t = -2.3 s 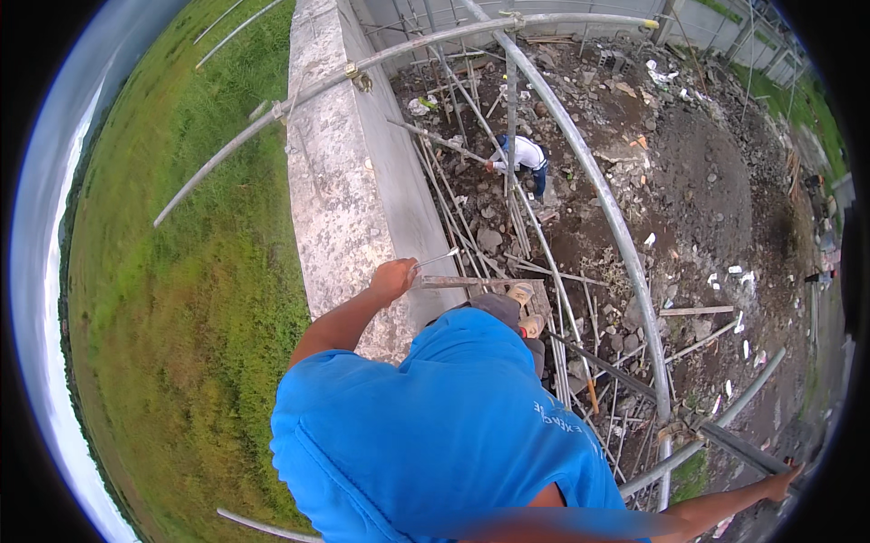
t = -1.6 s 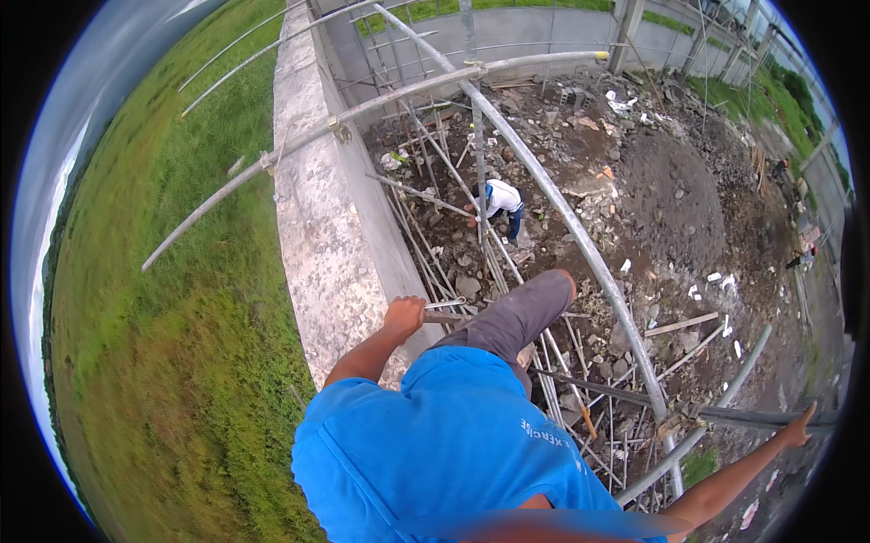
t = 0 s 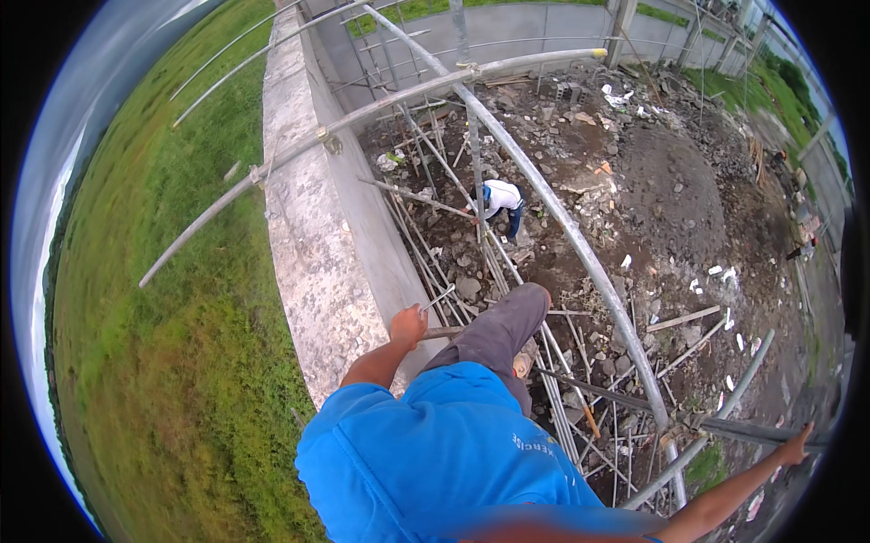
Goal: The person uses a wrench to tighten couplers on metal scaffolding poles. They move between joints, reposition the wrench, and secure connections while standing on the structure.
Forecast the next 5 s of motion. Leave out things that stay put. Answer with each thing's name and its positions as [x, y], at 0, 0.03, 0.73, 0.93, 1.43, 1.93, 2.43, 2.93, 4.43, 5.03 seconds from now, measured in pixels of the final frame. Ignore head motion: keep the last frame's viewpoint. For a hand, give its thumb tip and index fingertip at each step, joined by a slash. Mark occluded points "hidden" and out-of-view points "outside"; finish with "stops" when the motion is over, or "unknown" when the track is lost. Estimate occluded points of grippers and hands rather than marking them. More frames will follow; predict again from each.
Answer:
silver combination wrench: [432, 303] [432, 303] [432, 302] [434, 303] [433, 302] [435, 305] [419, 286] hidden [433, 288] [458, 266]
left hand: [426, 312]/[419, 313] [426, 312]/[419, 313] [427, 311]/[419, 314] [428, 311]/[420, 313] [428, 310]/[420, 313] [430, 313]/[422, 316] [420, 295]/[409, 297] [458, 298]/[444, 295] [432, 293]/[421, 296] [441, 281]/[427, 279]
right hand: [807, 430]/[807, 434] [808, 430]/[807, 434] [812, 427]/[811, 436] [814, 418]/[805, 444] [815, 424]/[811, 436] [737, 446]/[745, 451] [605, 532]/outside outside [452, 542]/outside outside

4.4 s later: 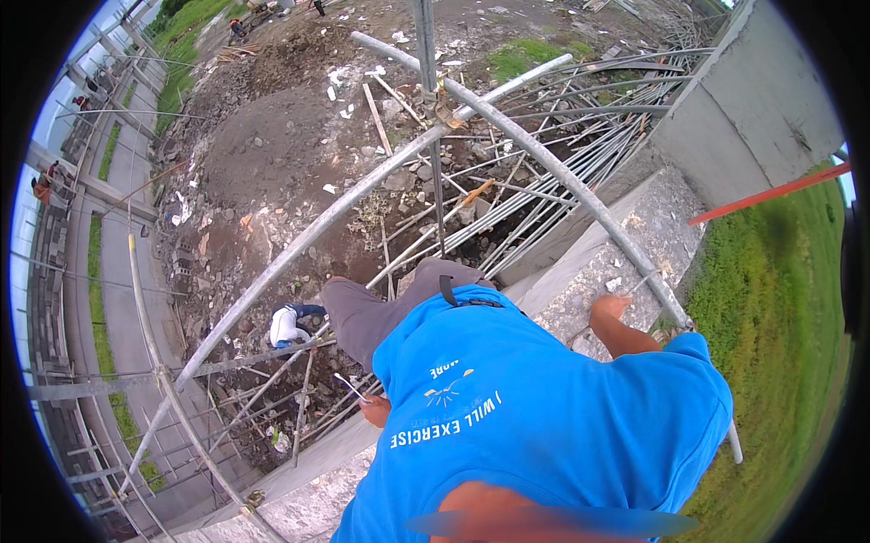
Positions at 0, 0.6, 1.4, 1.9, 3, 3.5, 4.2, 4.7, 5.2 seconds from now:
silver combination wrench: [357, 392] [329, 374] [288, 345] [330, 220] [590, 234] [619, 258] [681, 303] [675, 307] [674, 308]
left hand: [361, 393]/[369, 402] [346, 388]/[350, 399] [304, 339]/[300, 351] [342, 227]/[345, 237] [585, 247]/[577, 244] [614, 267]/[607, 259] [677, 299]/[675, 295] [668, 295]/[675, 302] [666, 293]/[676, 300]
right hand: [613, 296]/[621, 297] [614, 305]/[621, 309] [676, 338]/[668, 344] [682, 329]/[673, 324] [688, 328]/[671, 342] stops

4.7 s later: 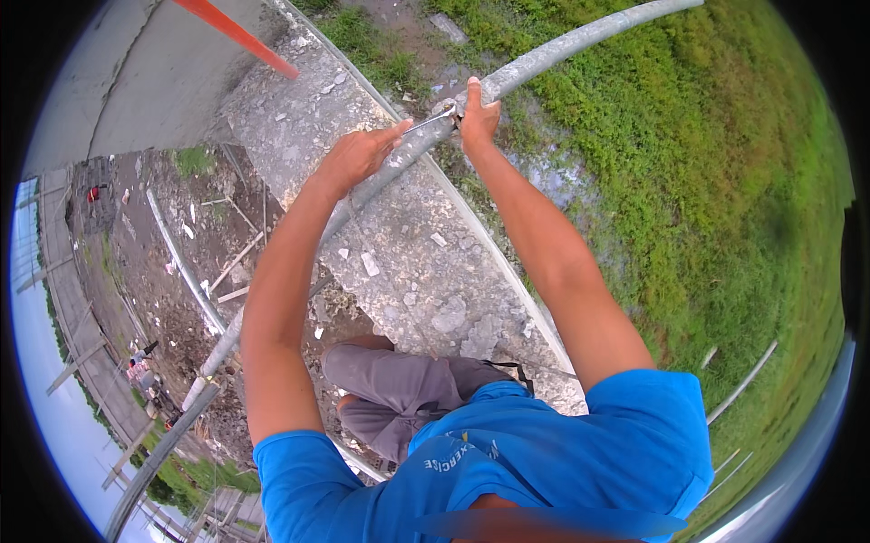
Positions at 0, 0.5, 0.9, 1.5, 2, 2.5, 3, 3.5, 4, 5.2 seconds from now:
silver combination wrench: [419, 125] [420, 127] [418, 122] [425, 133] [419, 124] [408, 134] [425, 137] [422, 133] [391, 107] [407, 96]
left hand: [397, 145]/[411, 123] [393, 148]/[409, 121] [389, 135]/[406, 113] [414, 157]/[414, 137] [394, 141]/[409, 116] [385, 157]/[389, 140] [404, 162]/[418, 145] [398, 154]/[416, 133] [381, 140]/[382, 113] [394, 132]/[399, 111]

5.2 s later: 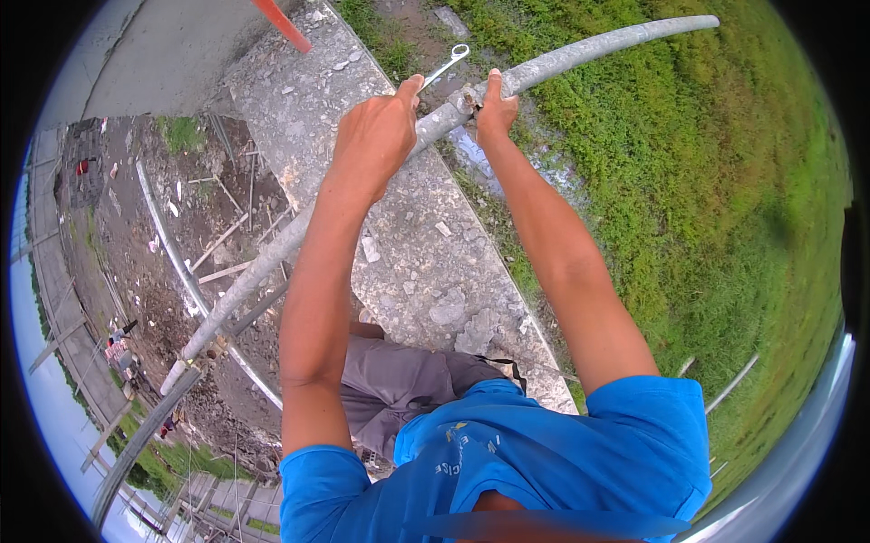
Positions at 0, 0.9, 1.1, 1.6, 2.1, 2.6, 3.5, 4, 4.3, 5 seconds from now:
silver combination wrench: [430, 79] [451, 132] [445, 128] [432, 113] [436, 109] [406, 98] [448, 124] [435, 116] [435, 105] [414, 100]
left hand: [414, 114]/[418, 94] [443, 159]/[454, 128] [433, 148]/[434, 128] [407, 126]/[421, 114] [401, 123]/[427, 106] [387, 127]/[390, 104] [424, 153]/[433, 131] [407, 133]/[418, 117] [384, 112]/[423, 97] [388, 124]/[394, 107]

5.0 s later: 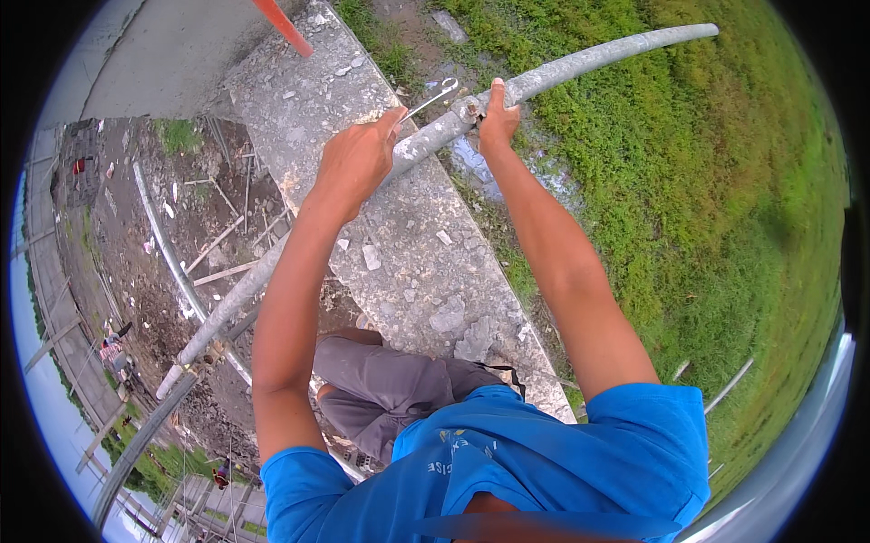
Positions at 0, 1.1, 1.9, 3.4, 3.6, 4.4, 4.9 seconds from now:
silver combination wrench: [417, 109] [451, 132] [436, 116] [433, 117] [440, 127] [320, 122] [300, 159]
left hand: [391, 132]/[397, 115] [429, 151]/[437, 133] [388, 136]/[419, 113] [401, 127]/[422, 114] [407, 149]/[422, 130] [318, 157]/[318, 161] [300, 187]/[297, 189]
right hand: [495, 79]/[504, 95] [500, 81]/[503, 93] [495, 80]/[499, 94] [498, 79]/[502, 93] [500, 79]/[503, 93] [504, 74]/[501, 87] [497, 86]/[483, 94]

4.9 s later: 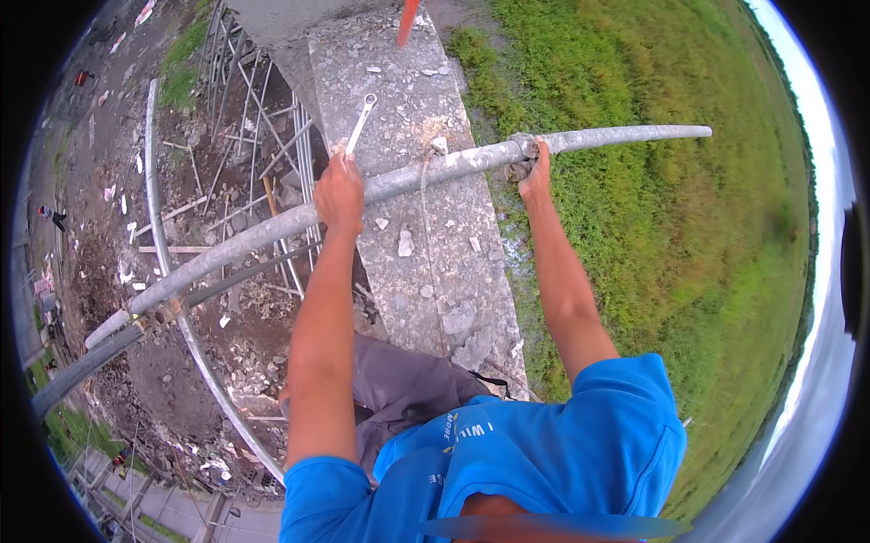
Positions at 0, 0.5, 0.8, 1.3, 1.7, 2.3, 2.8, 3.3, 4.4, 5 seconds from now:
silver combination wrench: [357, 132] [355, 128] [463, 138] [489, 136] [519, 174] [406, 122] [382, 130] [456, 136] [565, 176] [484, 145]
metal scaffolding coupler: [522, 155] [525, 151] [511, 149] [504, 151] [503, 151] [507, 148] [519, 158] [513, 149] [517, 149] [509, 150]
left hand: [348, 158]/[339, 160] [347, 156]/[340, 155] [437, 152]/[434, 145] [466, 131]/[485, 128] [501, 187]/[498, 171] [402, 150]/[392, 140] [375, 160]/[365, 149] [435, 151]/[426, 144] [582, 179]/[584, 186] [477, 144]/[450, 157]
right hand: [540, 134]/[524, 138] [556, 121]/[550, 137] [547, 124]/[552, 147] [540, 127]/[549, 150] [542, 127]/[550, 151] [545, 124]/[548, 143] [538, 142]/[521, 140] [542, 129]/[526, 136] [552, 137]/[532, 147] [538, 129]/[526, 137]

